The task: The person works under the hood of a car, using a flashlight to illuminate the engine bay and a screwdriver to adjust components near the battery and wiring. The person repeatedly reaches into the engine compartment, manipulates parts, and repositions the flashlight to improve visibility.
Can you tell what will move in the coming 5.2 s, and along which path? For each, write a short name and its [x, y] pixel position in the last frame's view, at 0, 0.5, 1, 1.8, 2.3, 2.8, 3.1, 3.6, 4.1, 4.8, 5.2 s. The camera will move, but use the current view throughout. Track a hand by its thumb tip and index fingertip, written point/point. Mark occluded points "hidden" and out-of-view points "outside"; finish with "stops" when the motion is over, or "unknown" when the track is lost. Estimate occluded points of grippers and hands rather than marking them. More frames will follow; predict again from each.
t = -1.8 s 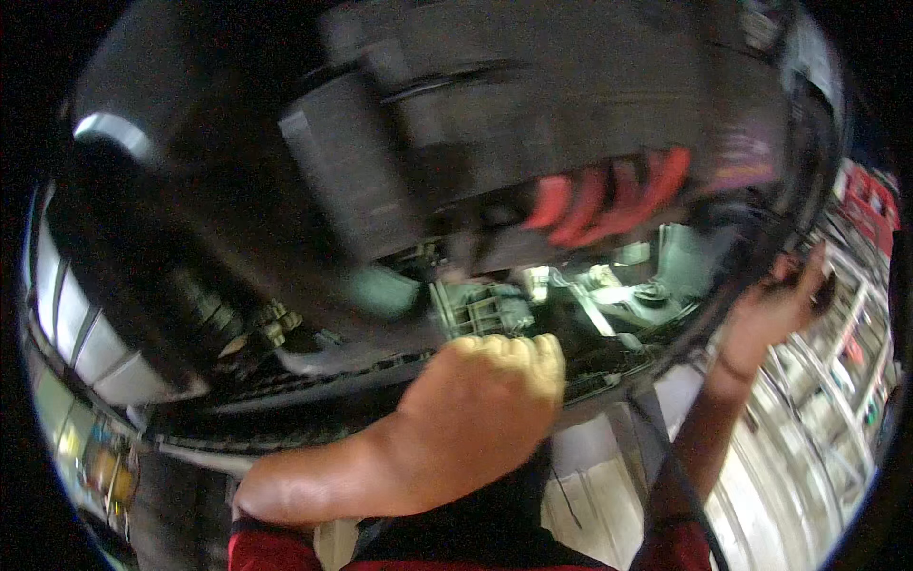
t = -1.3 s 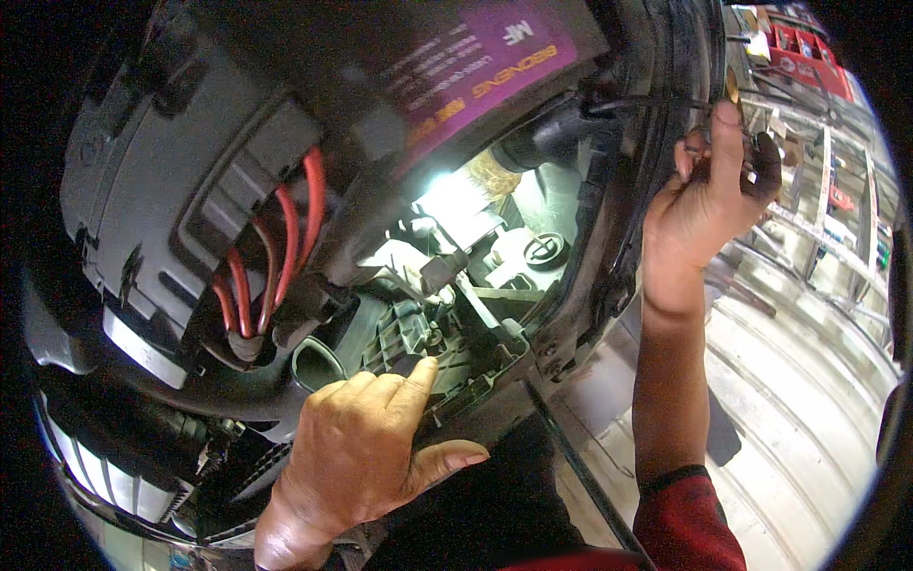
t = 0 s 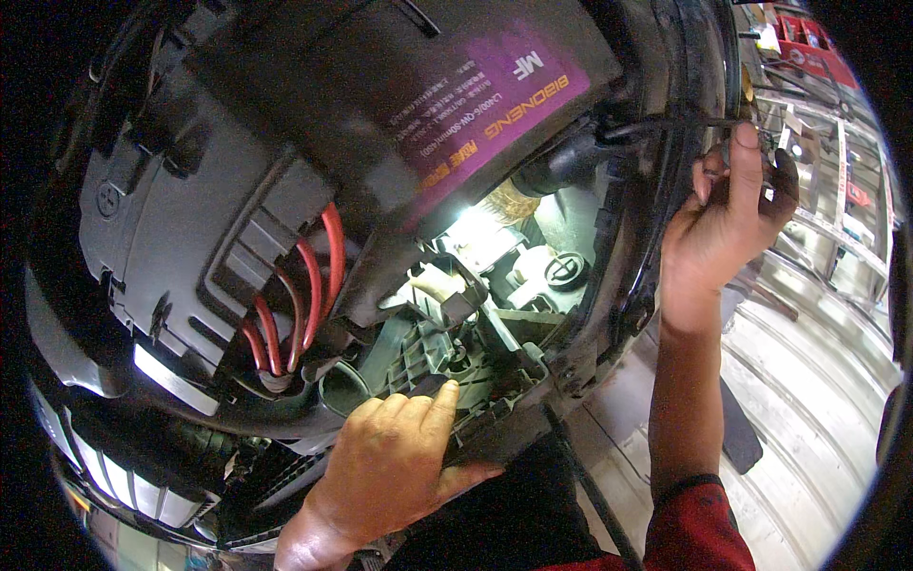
black-handled screwdriver: [765, 160] [767, 165] [764, 164] [765, 161] [750, 156] [751, 247] [738, 239] [757, 155] [746, 156] stops
right hand: [744, 125]/[756, 141] [744, 123]/[751, 148] [745, 127]/[753, 139] [744, 127]/[760, 147] [781, 160]/[763, 152] [758, 235]/[748, 231] [722, 228]/[722, 233] [731, 142]/[737, 134] [731, 133]/[729, 144] stops

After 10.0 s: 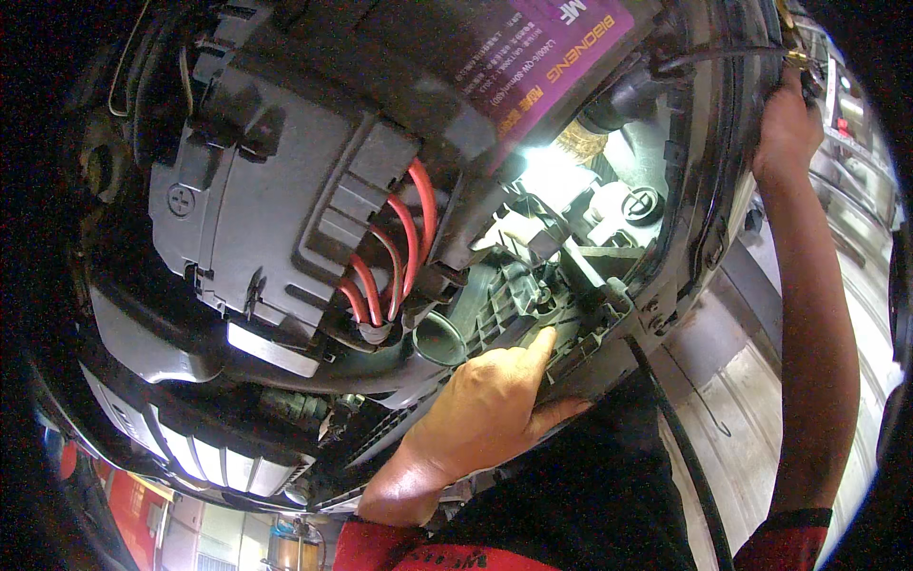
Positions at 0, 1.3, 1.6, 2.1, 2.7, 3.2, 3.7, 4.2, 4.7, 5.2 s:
left hand: [576, 408]/[551, 329] [579, 407]/[552, 330] [578, 406]/[551, 331] [531, 314]/[540, 274] [546, 277]/[558, 234] [544, 261]/[544, 219] stops
right hand: [783, 66]/[782, 79] [784, 64]/[780, 81] [784, 63]/[777, 73] [781, 64]/[782, 78] [776, 70]/[771, 80] [780, 65]/[765, 68] [781, 64]/[768, 74] stops

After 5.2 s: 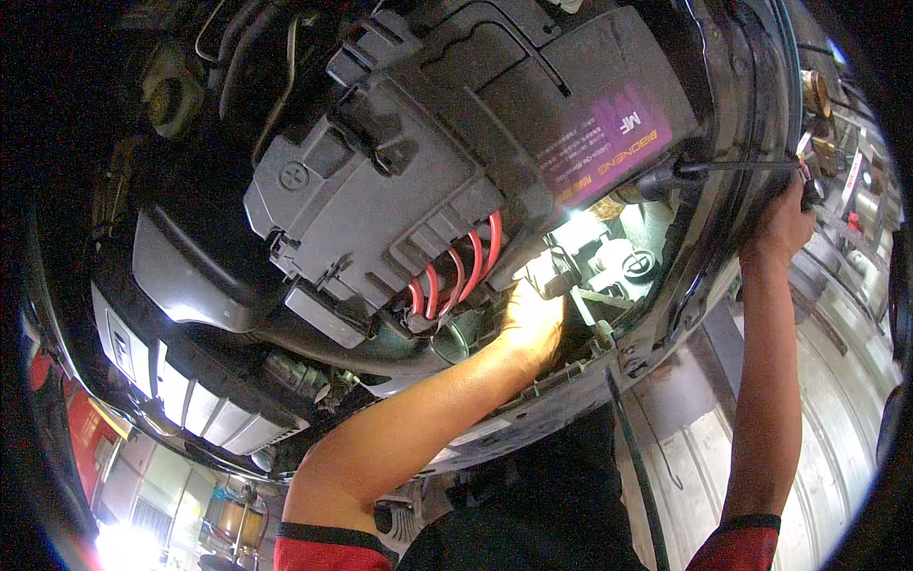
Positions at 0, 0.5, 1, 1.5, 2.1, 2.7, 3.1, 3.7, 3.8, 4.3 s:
left hand: [547, 291]/[553, 255] [545, 287]/[554, 263] [543, 283]/[552, 260] [555, 298]/[556, 258] [562, 299]/[562, 271] [556, 300]/[559, 265] [565, 304]/[566, 272] [553, 302]/[556, 266] stops

